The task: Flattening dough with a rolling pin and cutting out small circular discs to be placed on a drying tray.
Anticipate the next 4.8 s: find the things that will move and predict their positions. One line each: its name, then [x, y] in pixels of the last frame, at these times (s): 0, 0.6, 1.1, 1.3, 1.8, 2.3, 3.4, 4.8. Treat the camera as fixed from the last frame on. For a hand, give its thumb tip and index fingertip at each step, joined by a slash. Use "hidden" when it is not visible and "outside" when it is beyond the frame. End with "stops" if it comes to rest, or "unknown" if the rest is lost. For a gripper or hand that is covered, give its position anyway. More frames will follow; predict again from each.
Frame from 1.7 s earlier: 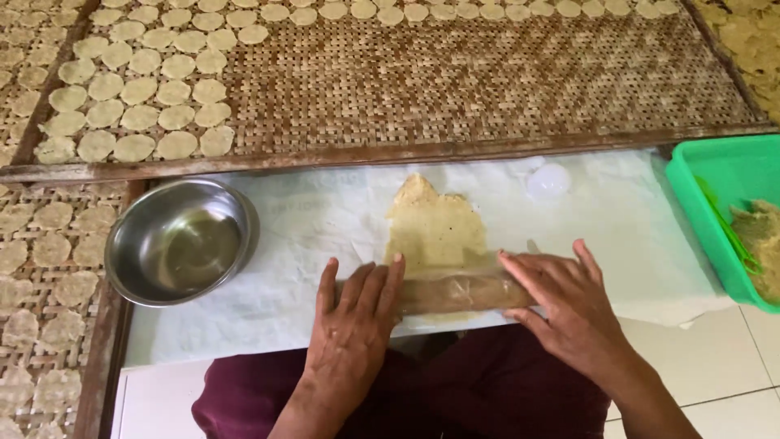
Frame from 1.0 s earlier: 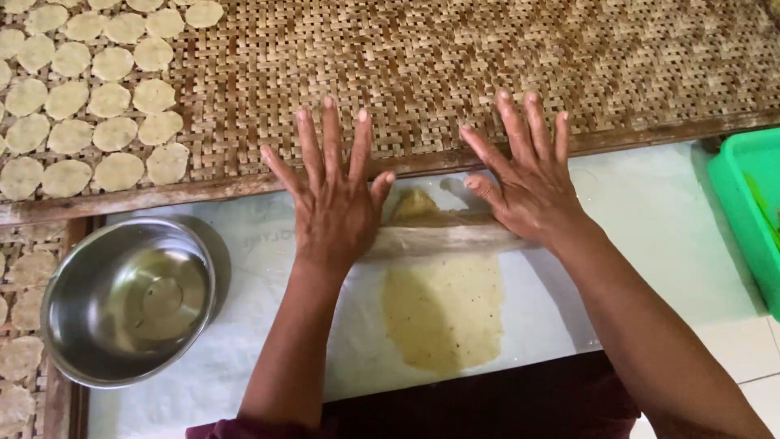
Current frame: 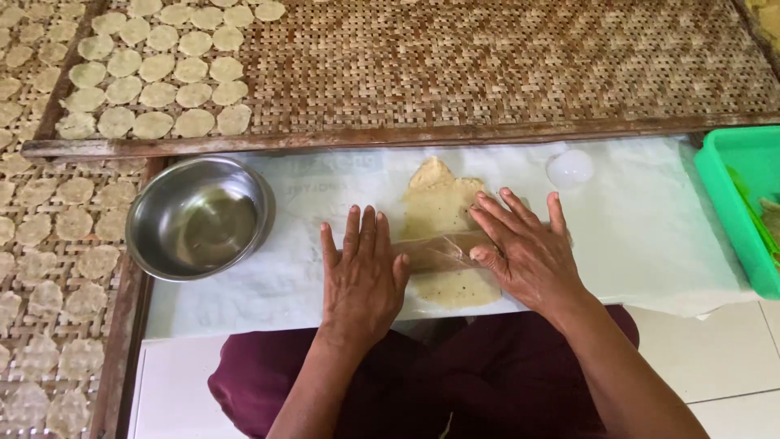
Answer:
plastic-wrapped wooden rolling pin: [446, 252] [455, 278] [447, 237] [436, 198] [448, 244] [461, 299] [446, 290] [670, 212]
small round white plastic cutter: [570, 169] [570, 169] [570, 169] [570, 169] [570, 169] [570, 169] [570, 169] [541, 180]
left hand: [403, 257]/[378, 216] [412, 323]/[387, 265] [404, 217]/[379, 168] [396, 150]/[383, 103] [413, 264]/[394, 209] [431, 317]/[410, 249] [404, 311]/[412, 260] [363, 194]/[377, 172]
right hand: [472, 252]/[476, 208] [490, 319]/[491, 254] [466, 204]/[467, 161] [450, 136]/[450, 96] [469, 250]/[470, 195] [482, 313]/[485, 255] [494, 316]/[487, 263] [534, 196]/[524, 163]

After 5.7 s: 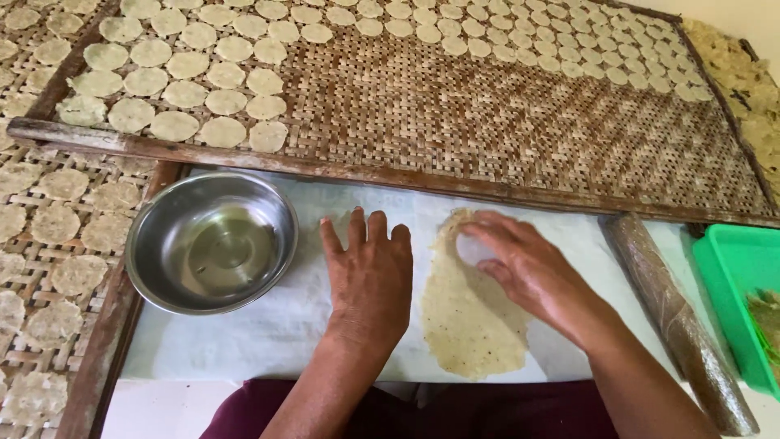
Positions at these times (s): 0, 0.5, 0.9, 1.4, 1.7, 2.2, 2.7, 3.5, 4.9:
small round white plastic cutter: [477, 246] [446, 255] [445, 256] [448, 259] [448, 258] [514, 242] [489, 258] [487, 256] [485, 282]
left hand: [387, 271]/[391, 238] [389, 280]/[395, 240] [392, 282]/[398, 235] [392, 283]/[402, 238] [390, 282]/[401, 239] [380, 309]/[390, 289] [379, 311]/[389, 276] [386, 303]/[395, 275] [362, 292]/[372, 274]
right hand: [477, 273]/[462, 232] [451, 275]/[432, 239] [463, 277]/[430, 238] [481, 279]/[440, 242] [482, 284]/[433, 237] [523, 264]/[512, 219] [497, 280]/[482, 235] [504, 272]/[483, 234] [492, 305]/[473, 260]

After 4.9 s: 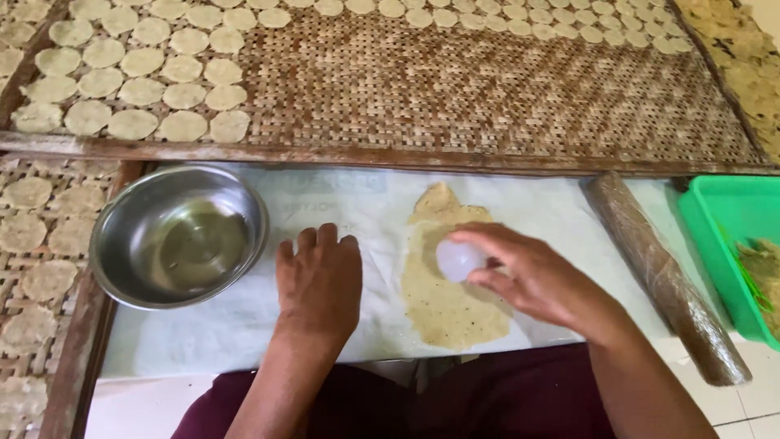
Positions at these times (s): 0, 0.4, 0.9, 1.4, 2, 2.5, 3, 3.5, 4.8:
small round white plastic cutter: [459, 259] [411, 267] [410, 270] [414, 271] [479, 261] [452, 263] [450, 266] [456, 265] [490, 254]
right hand: [465, 279]/[443, 237] [423, 287]/[395, 251] [439, 292]/[393, 258] [440, 293]/[396, 251] [484, 283]/[468, 240] [460, 284]/[442, 243] [478, 285]/[439, 246] [461, 284]/[445, 242] [495, 270]/[480, 233]

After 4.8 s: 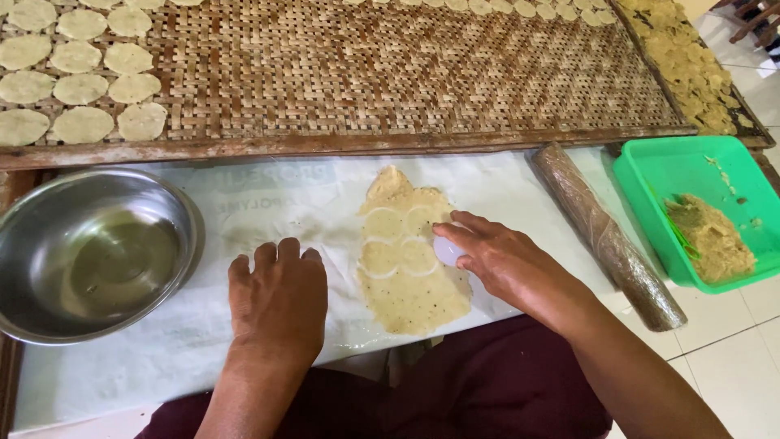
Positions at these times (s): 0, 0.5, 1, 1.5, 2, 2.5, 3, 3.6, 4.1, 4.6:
small round white plastic cutter: [450, 249] [447, 251] [452, 256] [384, 316] [376, 308] [383, 303] [382, 310] [440, 306] [426, 302] [423, 299]
right hand: [456, 265]/[438, 228] [457, 264]/[436, 223] [460, 268]/[439, 227] [392, 339]/[362, 295] [422, 327]/[356, 285] [435, 325]/[372, 290] [413, 301]/[372, 279] [446, 327]/[428, 285] [439, 325]/[410, 283] [447, 311]/[406, 273]

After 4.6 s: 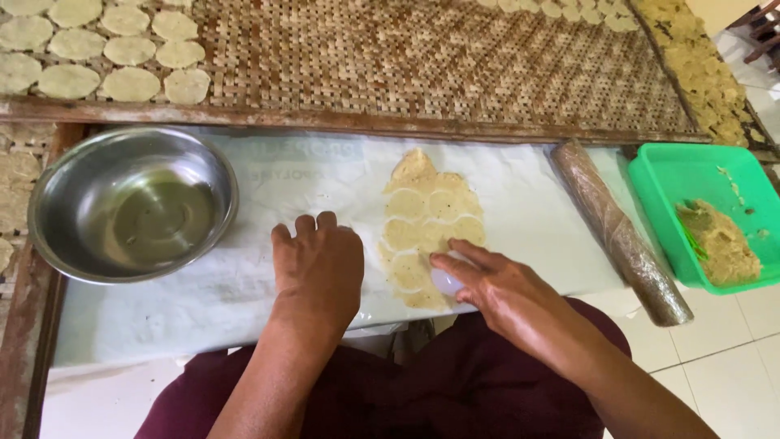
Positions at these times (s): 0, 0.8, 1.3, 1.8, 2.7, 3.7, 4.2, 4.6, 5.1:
small round white plastic cutter: [448, 276] [450, 282] [452, 281] [560, 249] [546, 241] stops
left hand: [330, 277]/[335, 259] [334, 281]/[340, 264] [330, 278]/[339, 266] [323, 267]/[335, 256] [330, 264]/[334, 239] [330, 269]/[330, 240] stops
right hand: [471, 289]/[433, 250] [465, 297]/[435, 259] [464, 292]/[441, 256] [566, 263]/[551, 227] [435, 229]/[390, 211] [418, 263]/[369, 247] [411, 282]/[375, 283] [418, 282]/[373, 267] [422, 322]/[401, 312]

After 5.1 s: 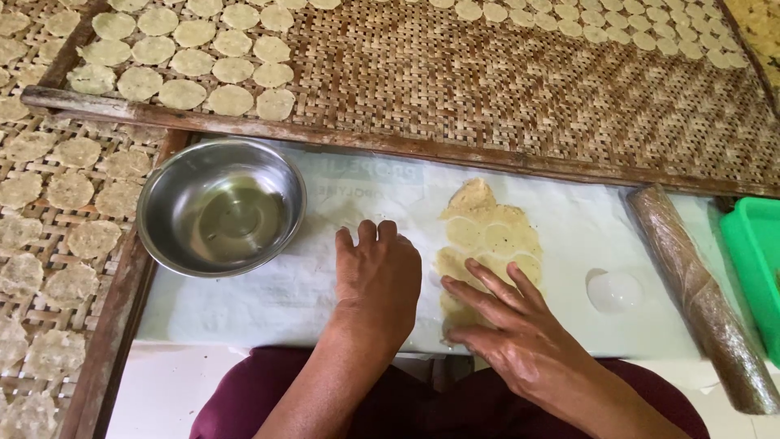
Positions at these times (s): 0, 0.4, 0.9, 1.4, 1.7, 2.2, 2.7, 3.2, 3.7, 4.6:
strip of scrap dough: [456, 340] [465, 332] [481, 336] [491, 354] [493, 353] [486, 337] [531, 353] [536, 331] [532, 318] [547, 317]
left hand: [386, 290]/[388, 259] [384, 294]/[388, 262] [384, 294]/[391, 262] [387, 290]/[393, 262] [386, 291]/[394, 262] [391, 293]/[395, 263] [392, 294]/[398, 264] [392, 297]/[400, 269] [393, 297]/[400, 268] [387, 287]/[403, 262]
right hand: [473, 354]/[452, 340] [475, 351]/[482, 337] [499, 365]/[487, 350] [515, 392]/[502, 366] [516, 385]/[511, 363] [498, 363]/[485, 332] [571, 399]/[557, 373] [564, 353]/[555, 333] [578, 330]/[565, 316] [594, 314]/[592, 289]

